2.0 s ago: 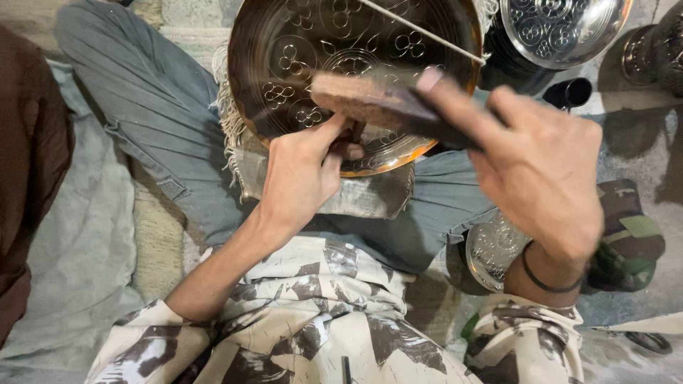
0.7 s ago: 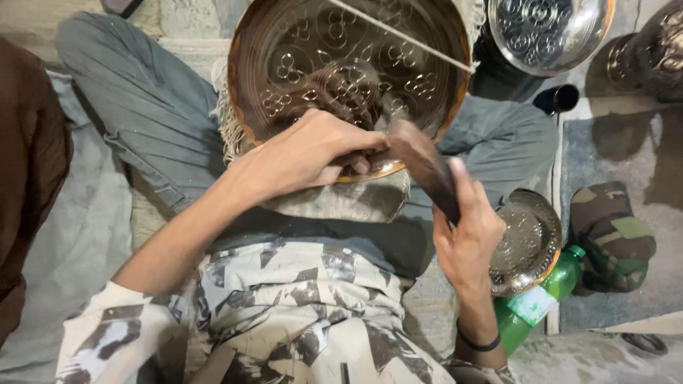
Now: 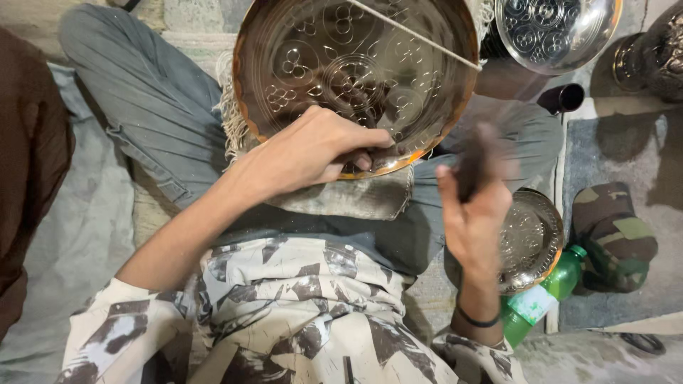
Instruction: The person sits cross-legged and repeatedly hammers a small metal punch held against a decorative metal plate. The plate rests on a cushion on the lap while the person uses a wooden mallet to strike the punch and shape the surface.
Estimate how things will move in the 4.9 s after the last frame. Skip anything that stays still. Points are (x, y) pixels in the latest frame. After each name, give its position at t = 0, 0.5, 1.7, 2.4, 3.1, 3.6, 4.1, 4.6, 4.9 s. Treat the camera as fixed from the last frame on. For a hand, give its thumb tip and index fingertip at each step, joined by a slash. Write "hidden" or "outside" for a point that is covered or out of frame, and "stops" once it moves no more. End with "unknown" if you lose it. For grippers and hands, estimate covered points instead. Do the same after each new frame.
wooden mallet stick: (486, 133) (395, 121) (434, 142) (496, 165) (409, 149) (410, 143) (393, 111) (336, 106) (354, 122)
small metal punch: (384, 148) (351, 140) (366, 141) (380, 151) (374, 155) (372, 152) (354, 134) (318, 143) (309, 153)
left hand: (343, 162)/(387, 136) (333, 155)/(357, 128) (336, 154)/(373, 131) (348, 161)/(389, 143) (344, 160)/(385, 147) (332, 163)/(379, 145) (318, 159)/(356, 129) (322, 152)/(323, 130) (326, 149)/(320, 135)
right hand: (447, 166)/(488, 125) (460, 164)/(422, 108) (445, 179)/(481, 129) (445, 200)/(517, 163) (425, 192)/(437, 152) (420, 188)/(431, 139) (426, 164)/(409, 120) (435, 119)/(334, 79) (440, 147)/(390, 90)

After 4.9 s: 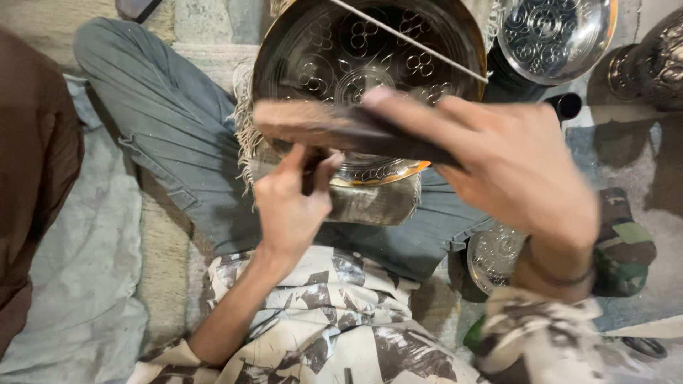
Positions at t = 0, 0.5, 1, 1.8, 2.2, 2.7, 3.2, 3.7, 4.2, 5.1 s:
wooden mallet stick: (357, 130) (564, 109) (576, 61) (495, 105) (458, 101) (531, 119) (436, 160) (435, 162) (587, 160) (410, 81)
small metal punch: (313, 160) (357, 146) (368, 139) (392, 139) (384, 136) (392, 149) (397, 163) (381, 152) (391, 154) (357, 134)
left hand: (329, 157)/(324, 143) (350, 159)/(363, 135) (345, 154)/(374, 128) (369, 157)/(393, 131) (366, 156)/(387, 134) (360, 160)/(396, 142) (367, 174)/(395, 158) (365, 170)/(386, 150) (368, 168)/(393, 141) (342, 154)/(358, 129)
right hand: (441, 154)/(393, 99) (453, 149)/(506, 130) (469, 95)/(537, 70) (476, 154)/(534, 112) (454, 153)/(501, 96) (461, 150)/(551, 103) (460, 187)/(476, 154) (431, 194)/(465, 157) (488, 169)/(545, 160) (447, 127)/(448, 52)

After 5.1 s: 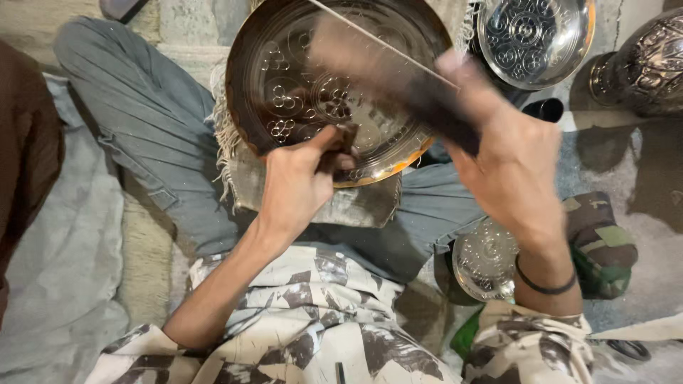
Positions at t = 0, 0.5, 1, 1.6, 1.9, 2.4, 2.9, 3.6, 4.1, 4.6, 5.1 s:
wooden mallet stick: (397, 85) (423, 69) (407, 131) (413, 177) (464, 162) (555, 149) (575, 144) (383, 133) (353, 121) (456, 113) (603, 141)
small metal punch: (346, 138) (340, 144) (362, 151) (378, 172) (382, 161) (386, 168) (381, 163) (347, 152) (318, 154) (355, 151) (362, 143)
left hand: (331, 158)/(346, 133) (329, 160)/(340, 141) (347, 165)/(366, 147) (340, 181)/(381, 167) (347, 173)/(378, 157) (342, 182)/(386, 158) (342, 177)/(381, 154) (326, 167)/(359, 131) (319, 166)/(326, 147) (330, 173)/(360, 140) (346, 158)/(367, 137)
right hand: (434, 130)/(432, 57) (433, 135)/(431, 80) (434, 176)/(453, 114) (417, 206)/(456, 175) (438, 200)/(490, 157) (454, 181)/(521, 160) (469, 157)/(501, 138) (444, 156)/(414, 105) (439, 128)/(382, 96) (422, 192)/(477, 125) (525, 154)/(609, 132)

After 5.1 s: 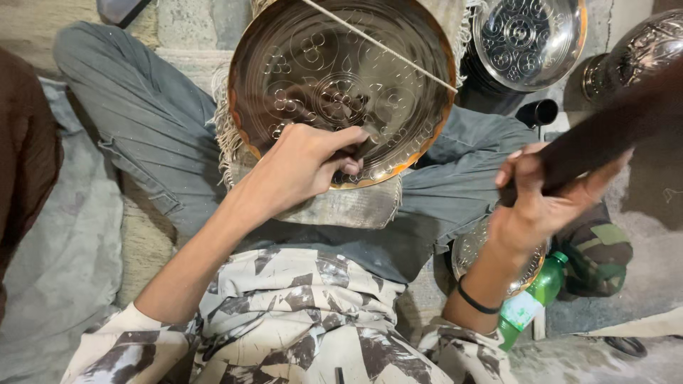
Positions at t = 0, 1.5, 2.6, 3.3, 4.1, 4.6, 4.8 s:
wooden mallet stick: (598, 141) (481, 160) (384, 138) (364, 120) (452, 172) (473, 164) (544, 190)
small metal punch: (360, 145) (382, 164) (340, 148) (338, 147) (375, 175) (375, 164) (376, 166)
left hand: (345, 159)/(365, 138) (343, 177)/(386, 156) (319, 164)/(350, 137) (319, 167)/(344, 138) (330, 180)/(377, 166) (333, 176)/(380, 158) (332, 178)/(382, 158)
right hand: (521, 155)/(603, 132) (429, 198)/(487, 160) (435, 167)/(429, 121) (420, 160)/(406, 101) (425, 205)/(489, 169) (439, 200)/(500, 174) (469, 199)/(551, 195)

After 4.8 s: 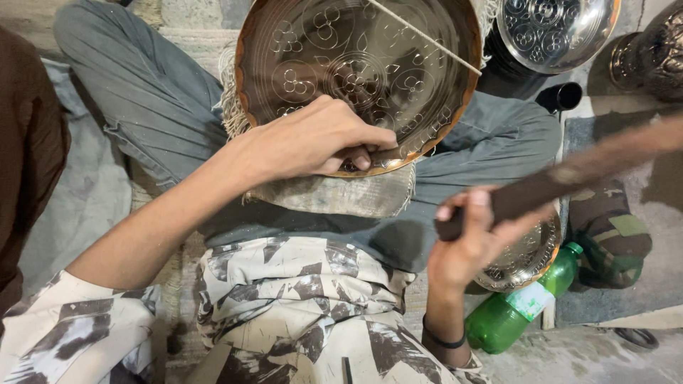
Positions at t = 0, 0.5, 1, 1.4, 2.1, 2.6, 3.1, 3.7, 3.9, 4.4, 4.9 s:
wooden mallet stick: (560, 179) (433, 152) (407, 132) (417, 78) (385, 128) (523, 87) (532, 108) (421, 128) (450, 130) (511, 161) (507, 142)
small metal punch: (386, 153) (389, 156) (370, 138) (346, 125) (315, 149) (353, 128) (380, 133) (384, 140) (384, 143) (393, 168) (391, 148)
left hand: (341, 164)/(392, 144) (342, 162)/(395, 142) (333, 150)/(379, 123) (316, 151)/(341, 111) (322, 149)/(326, 134) (363, 158)/(366, 123) (361, 148)/(378, 124) (359, 158)/(385, 138) (362, 163)/(388, 139) (346, 176)/(400, 159) (349, 159)/(394, 137)
right hand: (481, 187)/(567, 184) (443, 186)/(462, 163) (437, 169)/(454, 140) (452, 120)/(465, 69) (454, 141)/(425, 87) (436, 137)/(479, 130) (470, 164)/(519, 120) (446, 160)/(469, 113) (446, 172)/(481, 123) (437, 190)/(474, 162) (463, 171)/(546, 154)

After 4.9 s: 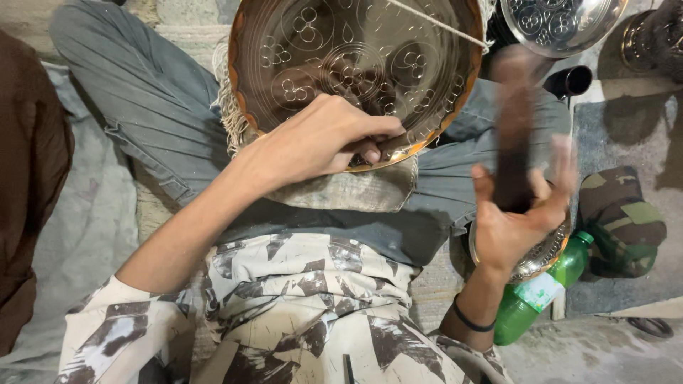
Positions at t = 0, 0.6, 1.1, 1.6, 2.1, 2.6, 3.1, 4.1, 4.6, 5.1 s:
wooden mallet stick: (514, 130) (525, 98) (461, 67) (441, 67) (468, 130) (480, 158) (587, 182) (396, 91) (384, 61) (499, 92)
small metal punch: (395, 140) (386, 138) (358, 122) (359, 126) (383, 138) (392, 160) (390, 143) (346, 118) (317, 124) (281, 123)
left hand: (353, 152)/(397, 128) (347, 153)/(390, 127) (329, 148)/(355, 108) (335, 145)/(359, 113) (346, 154)/(389, 130) (342, 164)/(392, 152) (345, 155)/(394, 132) (321, 144)/(343, 111) (323, 145)/(318, 123) (303, 133)/(299, 118)
right hand: (469, 161)/(555, 141) (466, 147)/(506, 104) (463, 135)/(442, 77) (448, 135)/(438, 91) (436, 168)/(477, 113) (437, 196)/(484, 151) (508, 158)/(622, 160) (449, 126)/(438, 68) (457, 101)/(407, 28) (432, 146)/(466, 127)

